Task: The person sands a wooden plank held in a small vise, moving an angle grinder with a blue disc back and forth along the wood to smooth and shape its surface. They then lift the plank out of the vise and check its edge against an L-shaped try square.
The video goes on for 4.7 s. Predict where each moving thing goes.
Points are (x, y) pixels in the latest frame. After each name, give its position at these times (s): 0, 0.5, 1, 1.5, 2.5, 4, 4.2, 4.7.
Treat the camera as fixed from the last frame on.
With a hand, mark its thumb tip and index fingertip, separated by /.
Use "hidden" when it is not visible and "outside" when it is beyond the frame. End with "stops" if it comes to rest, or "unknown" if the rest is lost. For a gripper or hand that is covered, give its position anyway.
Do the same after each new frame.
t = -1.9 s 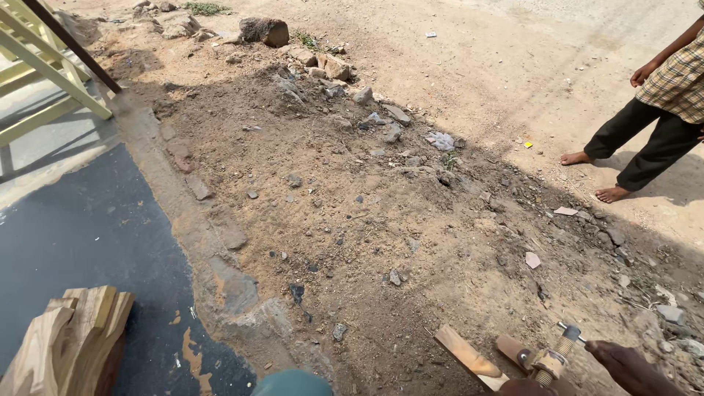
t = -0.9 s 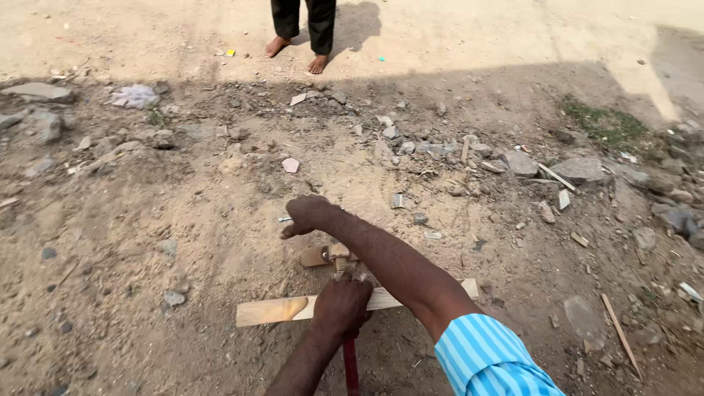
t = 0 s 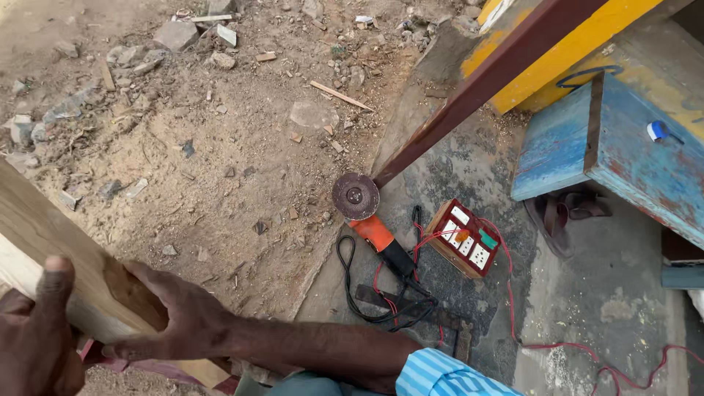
pale wooden plank: (88, 280) (76, 329) (65, 375) (99, 250) (162, 231) (143, 248) (135, 258) (138, 274)
dark metal L-shaped try square: (431, 315) (431, 315) (434, 317) (384, 339) outside outside outside outside
right hand: (123, 356)/(133, 266) (389, 282)/(386, 278) (460, 342)/(499, 331) (257, 332)/(248, 312) (161, 278)/(152, 263) (115, 200)/(115, 191) (116, 193)/(114, 184) (132, 160)/(133, 155)

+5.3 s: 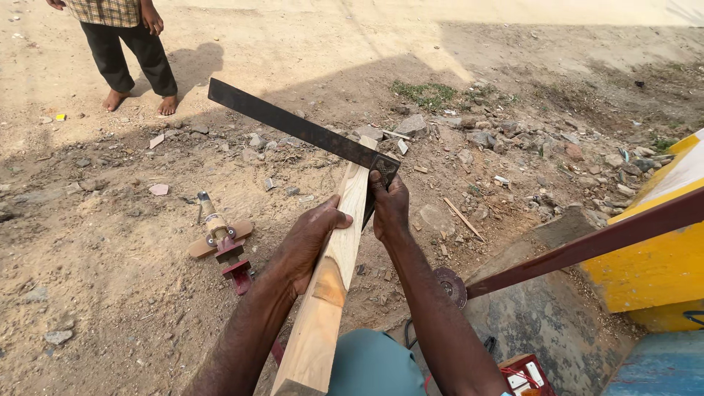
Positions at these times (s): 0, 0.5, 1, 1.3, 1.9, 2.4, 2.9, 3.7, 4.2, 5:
pale wooden plank: (339, 251) (348, 255) (354, 262) (348, 251) (362, 264) (351, 260) (349, 261) (340, 260) (343, 260) (352, 270)
dark metal L-shaped try square: (326, 139) (346, 130) (353, 126) (328, 139) (319, 143) (316, 156) (310, 161) (305, 169) (314, 160) (343, 144)
left hand: (344, 224)/(334, 200) (354, 222)/(355, 205) (362, 220)/(369, 220) (357, 216)/(364, 215) (367, 227)/(367, 215) (355, 228)/(356, 213) (353, 229)/(350, 210) (345, 228)/(338, 211) (346, 232)/(335, 211) (356, 245)/(347, 217)
right hand: (374, 172)/(372, 170) (392, 163)/(391, 158) (401, 159)/(400, 153) (388, 177)/(385, 175) (381, 185)/(376, 183) (372, 192)/(367, 189) (370, 198)/(362, 195) (365, 206)/(359, 203) (367, 196)/(362, 194) (384, 176)/(383, 172)

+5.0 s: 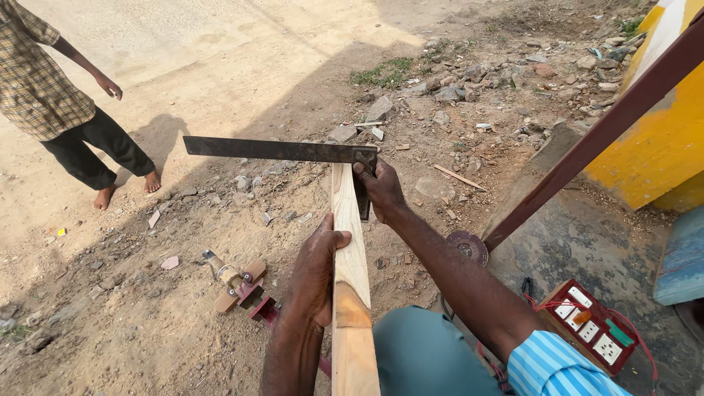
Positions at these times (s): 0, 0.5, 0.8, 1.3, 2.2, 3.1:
pale wooden plank: (351, 264) (363, 266) (353, 256) (345, 250) (356, 259) (347, 247)
dark metal L-shaped try square: (306, 152) (314, 142) (299, 163) (288, 181) (302, 147) (402, 118)
left hand: (343, 241)/(332, 218) (355, 239)/(339, 216) (346, 229)/(335, 207) (335, 226)/(333, 208) (347, 233)/(334, 212) (343, 271)/(329, 214)
right hand: (355, 165)/(354, 161) (364, 161)/(363, 159) (360, 179)/(355, 179) (349, 190)/(346, 190) (355, 158)/(355, 160) (449, 164)/(452, 166)

